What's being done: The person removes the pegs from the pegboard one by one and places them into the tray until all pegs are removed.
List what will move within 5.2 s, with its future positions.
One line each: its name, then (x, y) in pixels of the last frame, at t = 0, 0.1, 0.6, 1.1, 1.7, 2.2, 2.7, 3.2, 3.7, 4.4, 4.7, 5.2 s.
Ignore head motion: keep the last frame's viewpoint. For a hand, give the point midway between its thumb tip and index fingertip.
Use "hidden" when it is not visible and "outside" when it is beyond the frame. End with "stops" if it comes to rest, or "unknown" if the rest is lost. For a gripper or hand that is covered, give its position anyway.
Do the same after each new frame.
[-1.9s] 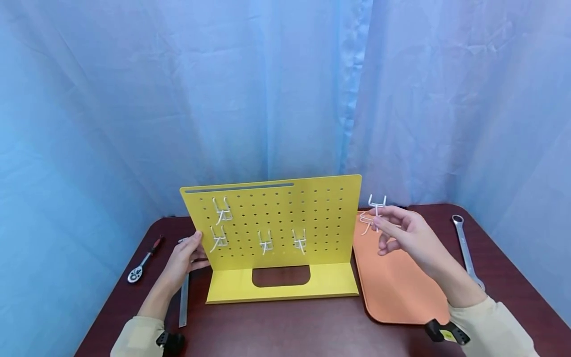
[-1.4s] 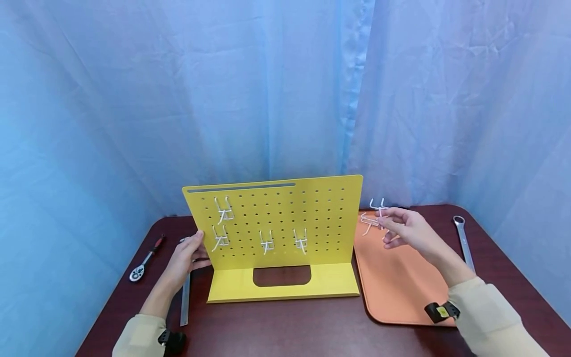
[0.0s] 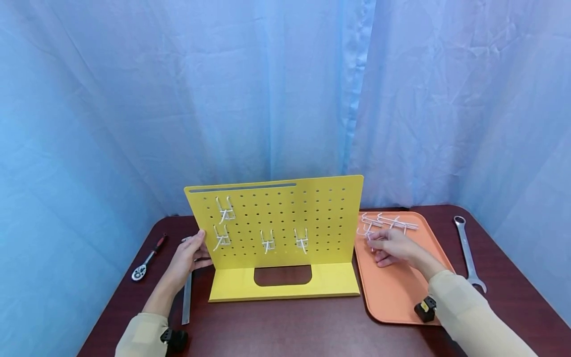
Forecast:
right hand: (370, 241) (369, 243) (370, 244) (370, 242) (371, 243) (373, 243) (364, 243) (326, 229) (264, 220) (230, 218) (226, 217) (222, 216)

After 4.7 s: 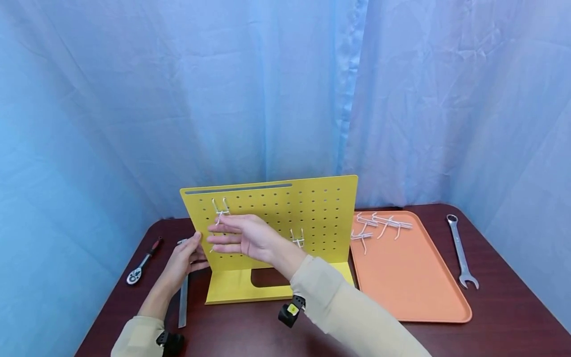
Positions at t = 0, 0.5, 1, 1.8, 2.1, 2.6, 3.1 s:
white pegboard hook: (221, 212) (221, 212) (221, 213) (219, 216) (218, 216) (229, 216) (283, 201)
right hand: (222, 219) (219, 218) (218, 218) (216, 224) (215, 225) (232, 229) (283, 214)

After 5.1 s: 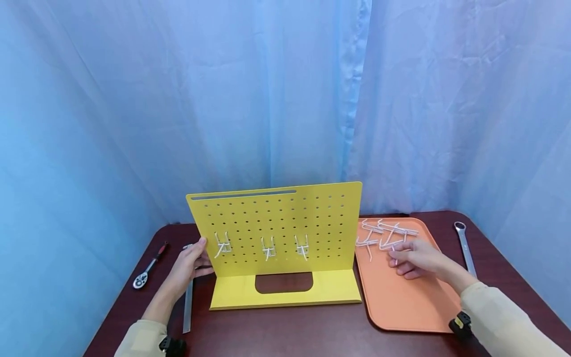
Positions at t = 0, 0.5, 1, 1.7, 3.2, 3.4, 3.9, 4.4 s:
right hand: (390, 253) (391, 253) (393, 254) (397, 256) (320, 252) (310, 251) (302, 253) (303, 252)

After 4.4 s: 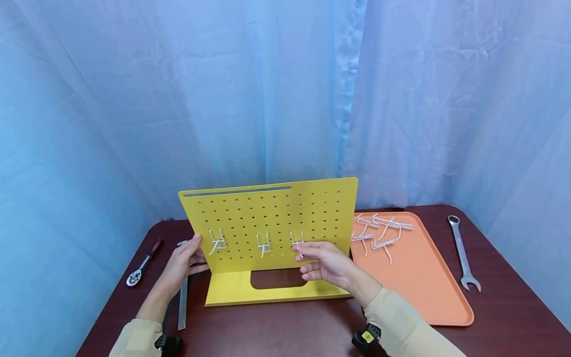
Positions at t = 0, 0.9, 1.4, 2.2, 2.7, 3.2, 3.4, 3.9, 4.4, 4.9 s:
white pegboard hook: (297, 243) (297, 243) (299, 243) (339, 234) (388, 226) (407, 227) (409, 231) (409, 241) (407, 244) (407, 245)
right hand: (298, 248) (300, 247) (301, 251) (341, 245) (388, 236) (409, 235) (409, 239) (414, 250) stops

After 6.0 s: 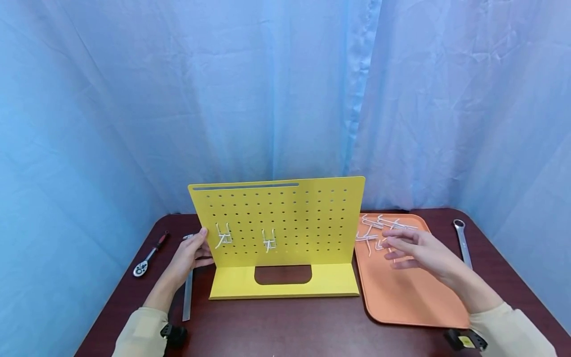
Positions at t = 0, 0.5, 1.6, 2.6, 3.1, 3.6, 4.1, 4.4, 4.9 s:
white pegboard hook: (269, 241) (269, 241) (268, 241) (268, 241) (268, 243) (271, 239) (295, 231) (327, 230) (375, 251)
right hand: (388, 236) (331, 246) (268, 247) (267, 247) (267, 249) (271, 246) (295, 243) (327, 243) (375, 261)

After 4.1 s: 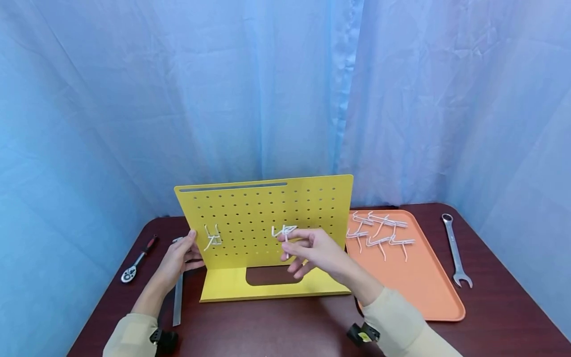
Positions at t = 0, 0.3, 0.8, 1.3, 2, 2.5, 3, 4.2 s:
white pegboard hook: (285, 231) (317, 229) (365, 248) (370, 257) (368, 259) stops
right hand: (285, 242) (317, 241) (365, 258) (370, 267) (370, 269) (370, 267) stops

